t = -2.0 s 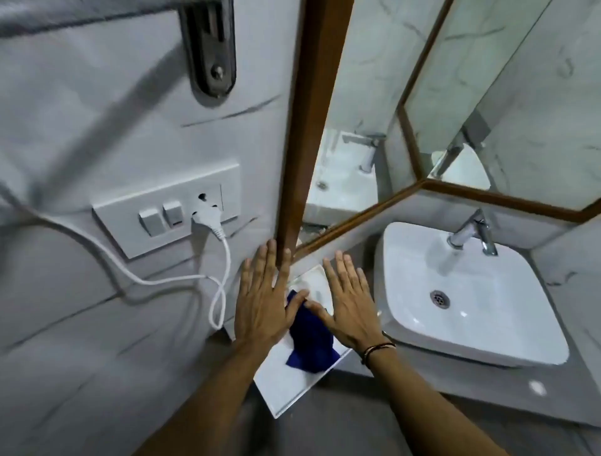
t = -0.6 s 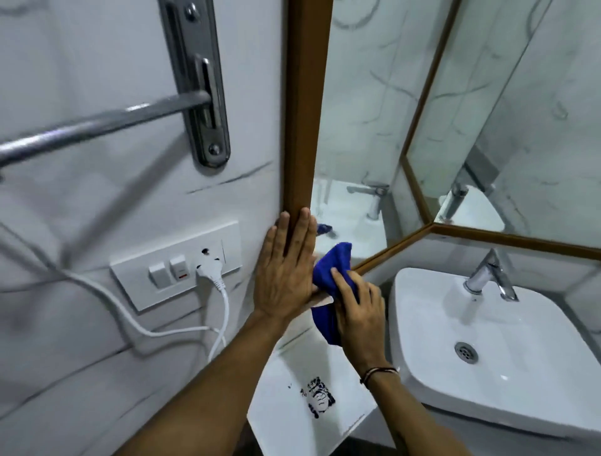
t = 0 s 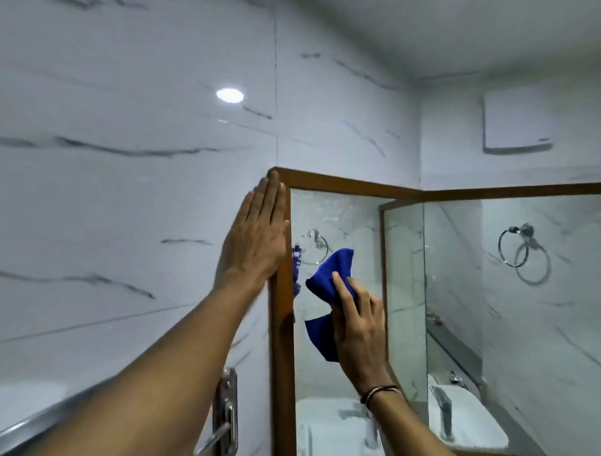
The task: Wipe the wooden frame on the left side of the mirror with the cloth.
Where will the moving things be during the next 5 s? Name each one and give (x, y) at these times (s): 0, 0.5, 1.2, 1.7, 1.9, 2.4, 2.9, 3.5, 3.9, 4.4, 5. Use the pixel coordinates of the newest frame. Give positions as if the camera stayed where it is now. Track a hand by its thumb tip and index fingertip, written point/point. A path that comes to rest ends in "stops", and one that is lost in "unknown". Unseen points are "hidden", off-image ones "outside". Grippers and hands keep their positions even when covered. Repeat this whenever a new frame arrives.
blue cloth: (327, 291) (341, 215) (322, 211) (292, 217) (293, 213) (289, 226) (294, 262) (291, 248) (290, 238) (291, 313) (293, 305)
left hand: (282, 215)/(271, 178) (286, 185)/(279, 148) (283, 184)/(280, 148) (279, 184)/(276, 149) (277, 185)/(277, 151) (281, 184)/(278, 146) (280, 186)/(278, 149) (279, 185)/(276, 150) (281, 186)/(275, 149) (286, 244)/(274, 211) (286, 243)/(275, 210)
right hand: (340, 305)/(340, 279) (358, 208)/(368, 195) (338, 202)/(342, 198) (299, 240)/(298, 213) (302, 226)/(305, 201) (295, 242)/(296, 215) (300, 271)/(301, 245) (296, 261)/(299, 232) (294, 250)/(299, 223) (296, 324)/(301, 294) (291, 320)/(301, 289)

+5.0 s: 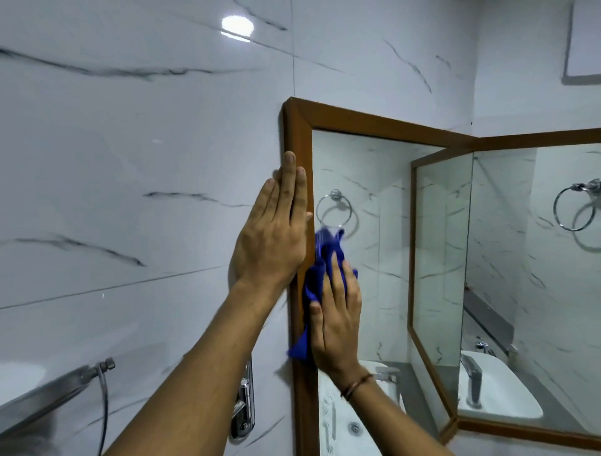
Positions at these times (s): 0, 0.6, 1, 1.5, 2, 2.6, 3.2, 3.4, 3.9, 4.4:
blue cloth: (316, 282) (320, 325) (319, 318) (317, 316) (317, 316) (313, 168) (314, 157) (314, 186) (314, 219) (321, 380)
left hand: (307, 205)/(292, 163) (308, 207)/(292, 163) (316, 211)/(294, 165) (318, 213)/(294, 167) (317, 215)/(293, 170) (296, 142)/(294, 90) (294, 135)/(286, 93) (297, 134)/(290, 89) (298, 129)/(288, 84) (310, 247)/(292, 210)
right hand: (314, 297)/(324, 261) (317, 337)/(323, 300) (317, 331)/(325, 297) (314, 341)/(323, 305) (312, 335)/(323, 296) (316, 177)/(323, 142) (314, 169)/(320, 127) (317, 198)/(322, 161) (311, 221)/(321, 181) (318, 398)/(327, 361)

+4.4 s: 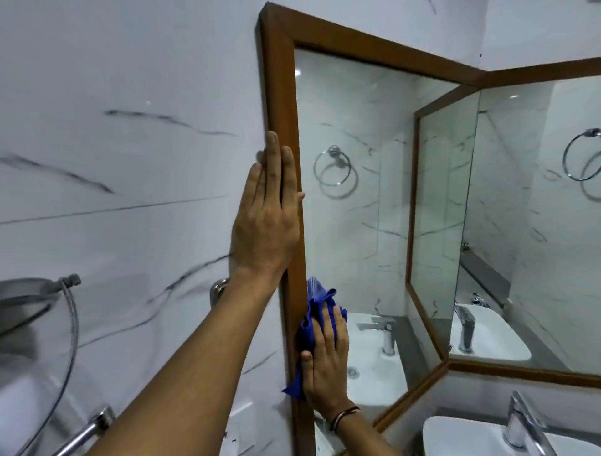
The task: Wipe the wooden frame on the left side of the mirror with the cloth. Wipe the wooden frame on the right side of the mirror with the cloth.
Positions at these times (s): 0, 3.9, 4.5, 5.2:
blue cloth: (311, 324) (328, 449) (325, 437) (320, 350)
left hand: (295, 187)/(274, 147) (311, 344)/(287, 320) (311, 354)/(289, 326) (301, 438)/(285, 400)
right hand: (308, 340)/(317, 306) (328, 449)/(350, 427) (322, 445)/(340, 420) (333, 359)/(335, 336)

